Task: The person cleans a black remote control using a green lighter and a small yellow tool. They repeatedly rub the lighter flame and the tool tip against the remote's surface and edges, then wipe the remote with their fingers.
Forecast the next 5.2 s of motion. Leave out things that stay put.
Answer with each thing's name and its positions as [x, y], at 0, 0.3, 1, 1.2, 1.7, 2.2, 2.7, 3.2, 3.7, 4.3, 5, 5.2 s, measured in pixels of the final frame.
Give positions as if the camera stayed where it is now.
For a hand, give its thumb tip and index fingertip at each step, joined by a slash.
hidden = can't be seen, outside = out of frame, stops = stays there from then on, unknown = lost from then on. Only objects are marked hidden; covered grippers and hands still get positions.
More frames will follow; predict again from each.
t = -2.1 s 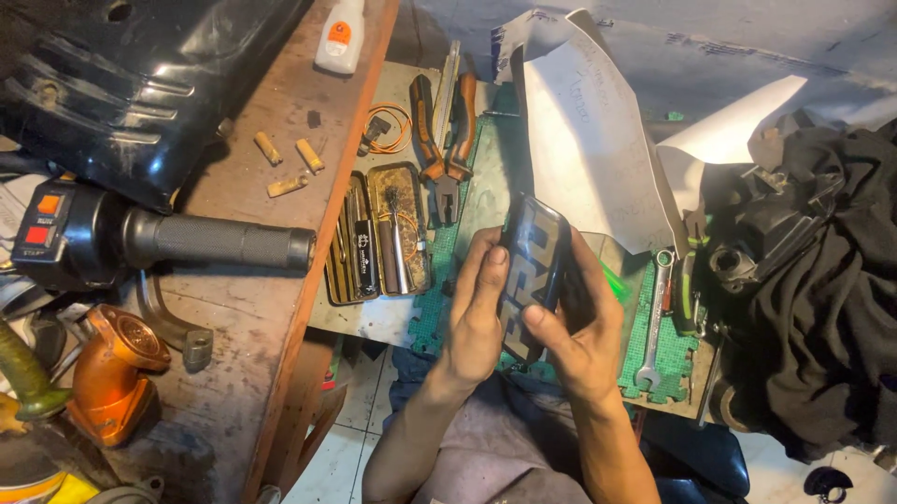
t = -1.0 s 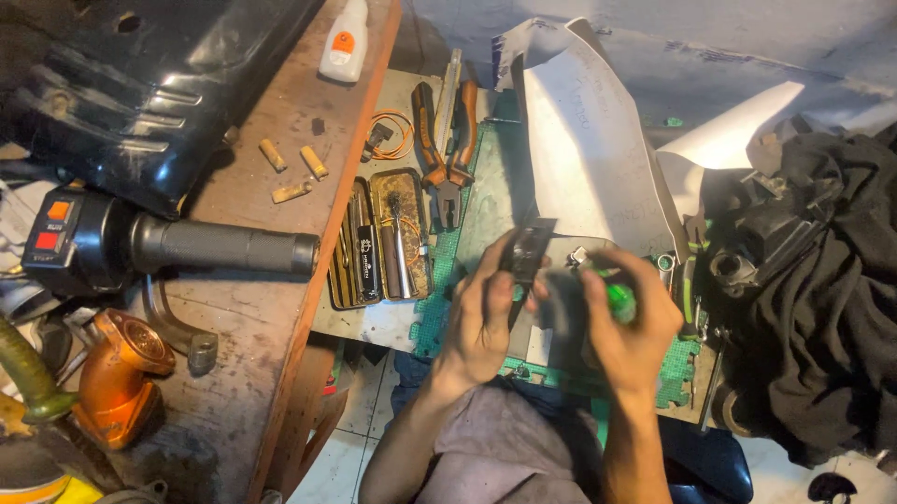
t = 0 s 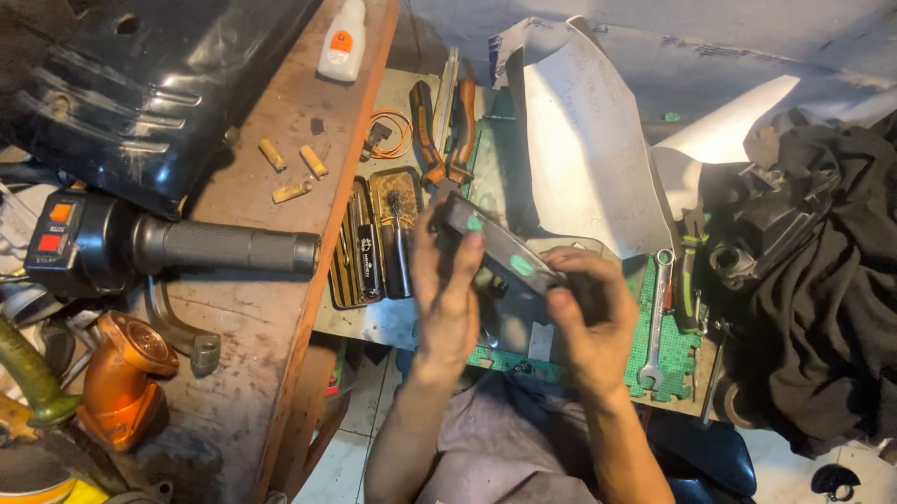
black remote-like casing with PRO lettering: [502, 249] [453, 251] [440, 250] [455, 254] [473, 236] [464, 233] [469, 234] [458, 232] [453, 236] [443, 245] [475, 245] [472, 247]
yellow utility knife: [517, 251] [517, 251] [536, 277] [564, 286] [571, 320] [554, 326] [566, 303] [555, 317] [554, 318] [541, 318] [530, 328] [529, 326]
left hand: [476, 247]/[454, 205] [449, 228]/[438, 174] [417, 217]/[412, 167] [433, 225]/[434, 176] [473, 214]/[454, 157] [489, 216]/[457, 156] [500, 222]/[470, 169] [489, 221]/[453, 163] [483, 230]/[435, 179] [439, 232]/[392, 189] [458, 237]/[441, 192] [459, 235]/[432, 200]
right hand: [553, 296]/[562, 264] [537, 263]/[553, 230] [533, 322]/[540, 273] [546, 311]/[578, 254] [580, 322]/[608, 249] [541, 292]/[531, 277] [530, 300]/[526, 272] [519, 305]/[517, 275] [520, 305]/[521, 272] [522, 302]/[520, 275] [538, 300]/[522, 246] [534, 298]/[517, 249]

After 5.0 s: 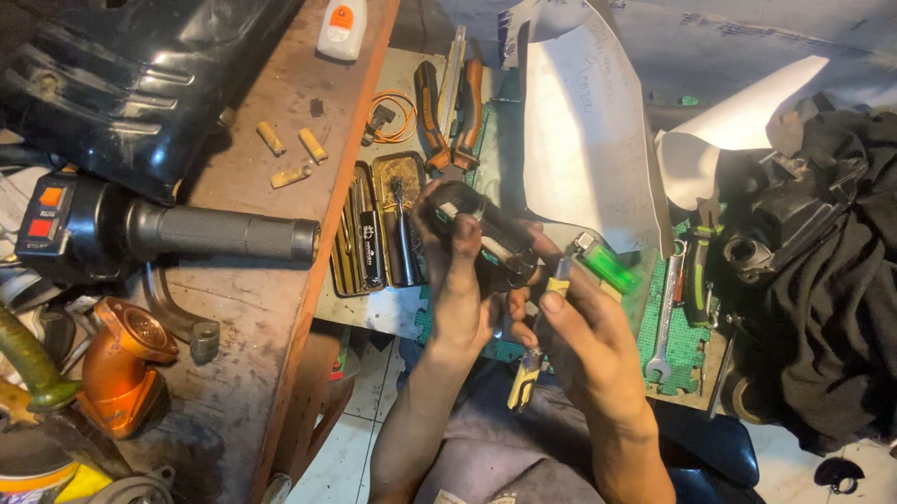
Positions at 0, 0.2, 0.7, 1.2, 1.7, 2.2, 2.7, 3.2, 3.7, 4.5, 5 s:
black remote-like casing with PRO lettering: [484, 238] [480, 240] [478, 240] [482, 238] [485, 239] [535, 246] [530, 282] [530, 302] [541, 291] [515, 277] [497, 259]
green lighter: [607, 263] [607, 263] [607, 263] [607, 263] [607, 263] [607, 263] [607, 263] [607, 263] hidden hidden [581, 288]
yellow utility knife: [541, 333] [542, 332] [567, 308] [553, 317] [591, 338] [617, 330] [650, 316] [625, 338] [609, 310] [545, 272] [508, 250]
left hand: [466, 230]/[449, 182] [466, 228]/[439, 189] [455, 214]/[476, 200] [449, 215]/[504, 203] [504, 257]/[411, 179] [525, 256]/[463, 194] [538, 306]/[541, 234] [524, 307]/[550, 279] [538, 311]/[533, 252] [517, 311]/[525, 243] [502, 291]/[493, 211]
right hand: [548, 296]/[532, 239] [544, 295]/[527, 242] [568, 292]/[559, 237] [528, 306]/[551, 282] [545, 294]/[565, 282] [572, 288]/[590, 260] [603, 306]/[604, 252] [567, 310]/[574, 286] [559, 299]/[562, 266] [549, 295]/[554, 259] [608, 275]/[604, 246]

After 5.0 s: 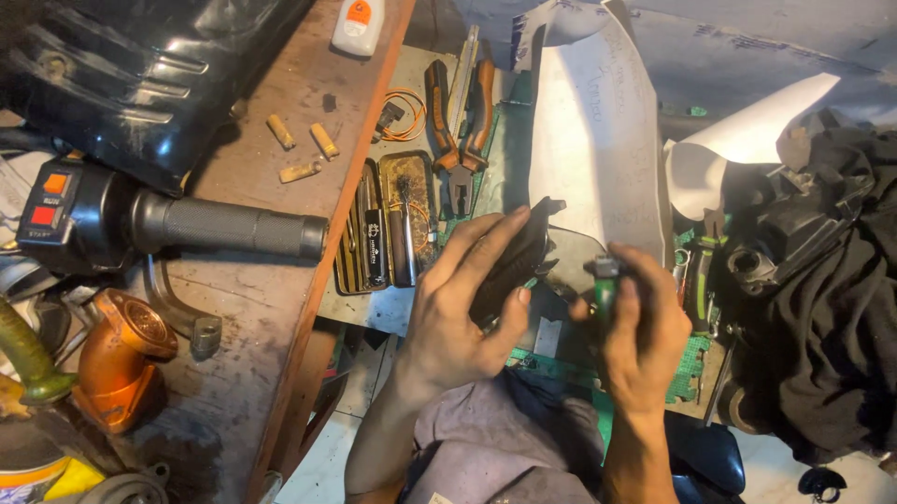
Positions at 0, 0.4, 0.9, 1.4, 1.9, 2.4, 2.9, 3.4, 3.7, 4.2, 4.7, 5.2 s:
black remote-like casing with PRO lettering: [514, 262] [525, 256] [528, 263] [552, 273] [561, 279] [557, 278] [554, 284] [559, 287] [558, 277] [554, 286] [561, 293] [543, 279]
green lighter: [604, 294] [613, 312] [606, 310] [607, 300] [638, 314] [640, 320] [638, 344] [618, 368] [635, 340] [631, 356] [612, 384] [642, 316]
left hand: [517, 294]/[513, 214] [533, 286]/[537, 223] [545, 292]/[545, 234] [543, 299]/[548, 236] [549, 293]/[553, 245] [554, 300]/[552, 249] [547, 308]/[550, 264] [544, 310]/[543, 268] [547, 306]/[542, 259] [539, 299]/[540, 278] [550, 304]/[543, 274] [555, 306]/[558, 225]
right hand: [620, 281]/[616, 253] [637, 309]/[630, 290] [628, 298]/[619, 285] [570, 299]/[574, 276] [578, 302]/[615, 286] [575, 305]/[619, 287] [577, 312]/[622, 309] [563, 338]/[596, 332] [573, 304]/[621, 302] [569, 312]/[611, 318] [570, 312]/[595, 347] [594, 295]/[614, 284]

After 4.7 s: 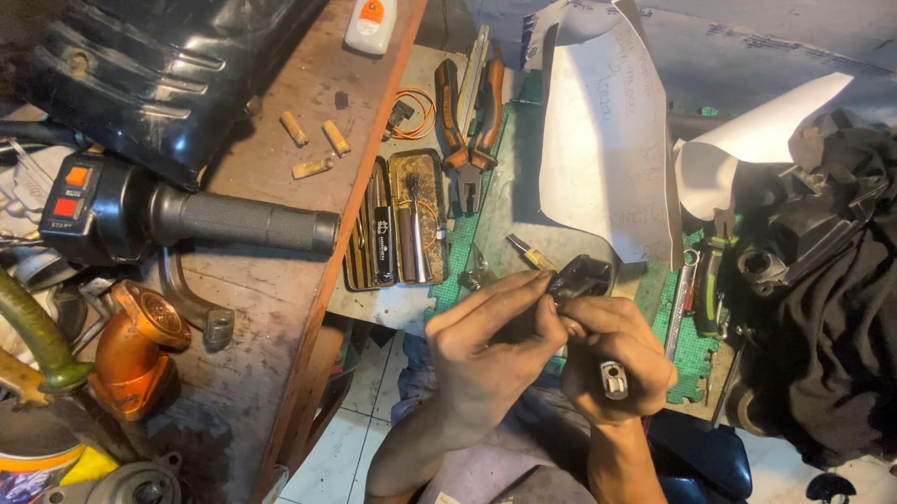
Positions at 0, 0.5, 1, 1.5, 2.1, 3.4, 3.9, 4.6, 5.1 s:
black remote-like casing with PRO lettering: [563, 290] [546, 276] [542, 280] [516, 308] [532, 289] [472, 284] [479, 268] [472, 272] [469, 275]
green lighter: [612, 378] [643, 311] [631, 270] stops
yellow utility knife: [533, 255] [554, 267] [576, 280] [598, 293] [639, 321] [610, 326] [592, 323] [579, 324] [573, 323]
left hand: [552, 301]/[545, 271] [557, 303]/[560, 222] [517, 293]/[553, 237] [483, 255]/[528, 246] [546, 302]/[511, 246] [476, 293]/[469, 254] [489, 271]/[487, 228] [484, 276]/[479, 237] [480, 281]/[462, 235]
right hand: [573, 309]/[598, 343] [597, 291]/[617, 281] [540, 306]/[554, 272] [591, 304]/[592, 266] [584, 290]/[597, 272] [591, 320]/[585, 294] [570, 320]/[567, 283] [565, 325]/[557, 279] [565, 335]/[556, 281]

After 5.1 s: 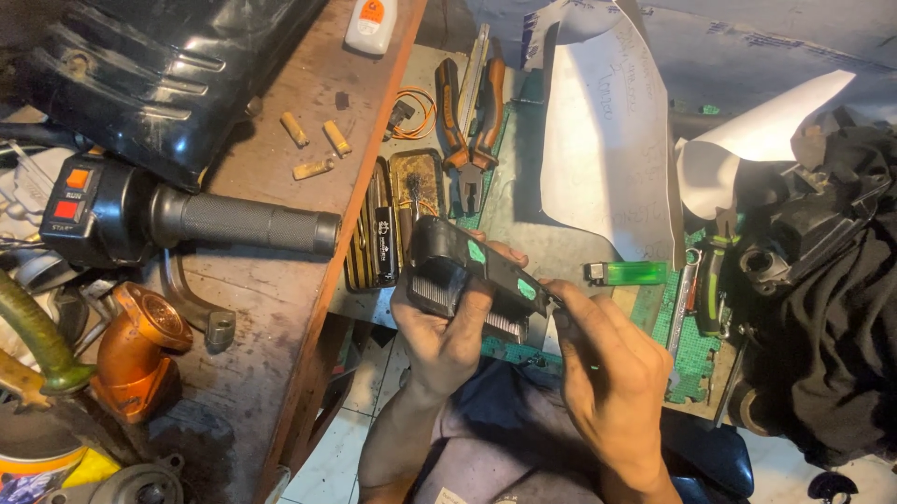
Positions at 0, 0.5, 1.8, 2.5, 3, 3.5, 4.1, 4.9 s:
black remote-like casing with PRO lettering: [474, 277] [456, 274] [452, 264] [460, 249] [501, 318] [497, 320] [487, 321] [468, 279]
yellow utility knife: [579, 329] [571, 331] [569, 323] [601, 328] [620, 321] [659, 340] [658, 347] [676, 348]
left hand: [485, 283]/[467, 236] [471, 278]/[452, 240] [465, 260]/[436, 224] [456, 241]/[453, 214] [515, 332]/[479, 297] [520, 315]/[520, 283] [490, 354]/[499, 289] [473, 285]/[472, 250]
right hand: [570, 338]/[562, 284] [558, 328]/[550, 285] [550, 319]/[551, 275] [572, 313]/[576, 287] [555, 298]/[587, 267] [587, 303]/[599, 294] [595, 319]/[601, 312] [608, 311]/[604, 285]

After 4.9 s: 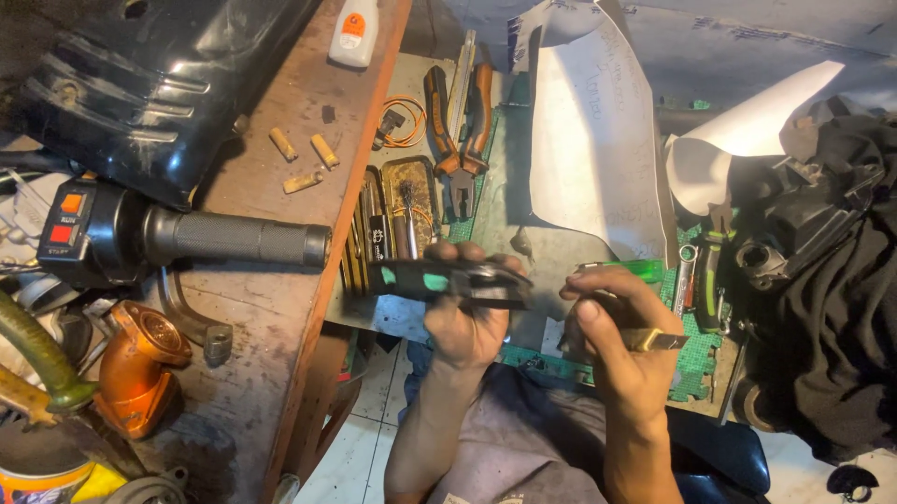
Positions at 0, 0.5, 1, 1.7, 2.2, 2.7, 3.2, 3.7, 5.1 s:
black remote-like casing with PRO lettering: [448, 283] [535, 356] [560, 318] [515, 270] [517, 298] [513, 265] [524, 270] [535, 303] [538, 287]
green lighter: [626, 270] [626, 270] [626, 270] [626, 270] [594, 272] [593, 309] [595, 317] [599, 292] [569, 325]
yellow utility knife: [638, 339] [653, 349] [676, 310] [598, 300] [562, 315] [562, 315] [562, 315] hidden hidden
left hand: [454, 289]/[451, 254] [557, 335]/[569, 326] [539, 268]/[537, 264] [485, 272]/[519, 227] [477, 290]/[531, 262] [529, 289]/[513, 229] [535, 294]/[535, 244] [563, 320]/[515, 228] [513, 291]/[529, 234]
right hand: [584, 307]/[581, 282] [581, 320]/[588, 300] [606, 300]/[600, 263] [569, 310]/[594, 277] [585, 294]/[586, 254] [615, 291]/[612, 295] [672, 310]/[600, 288] [582, 307]/[589, 269] [561, 330]/[596, 301]

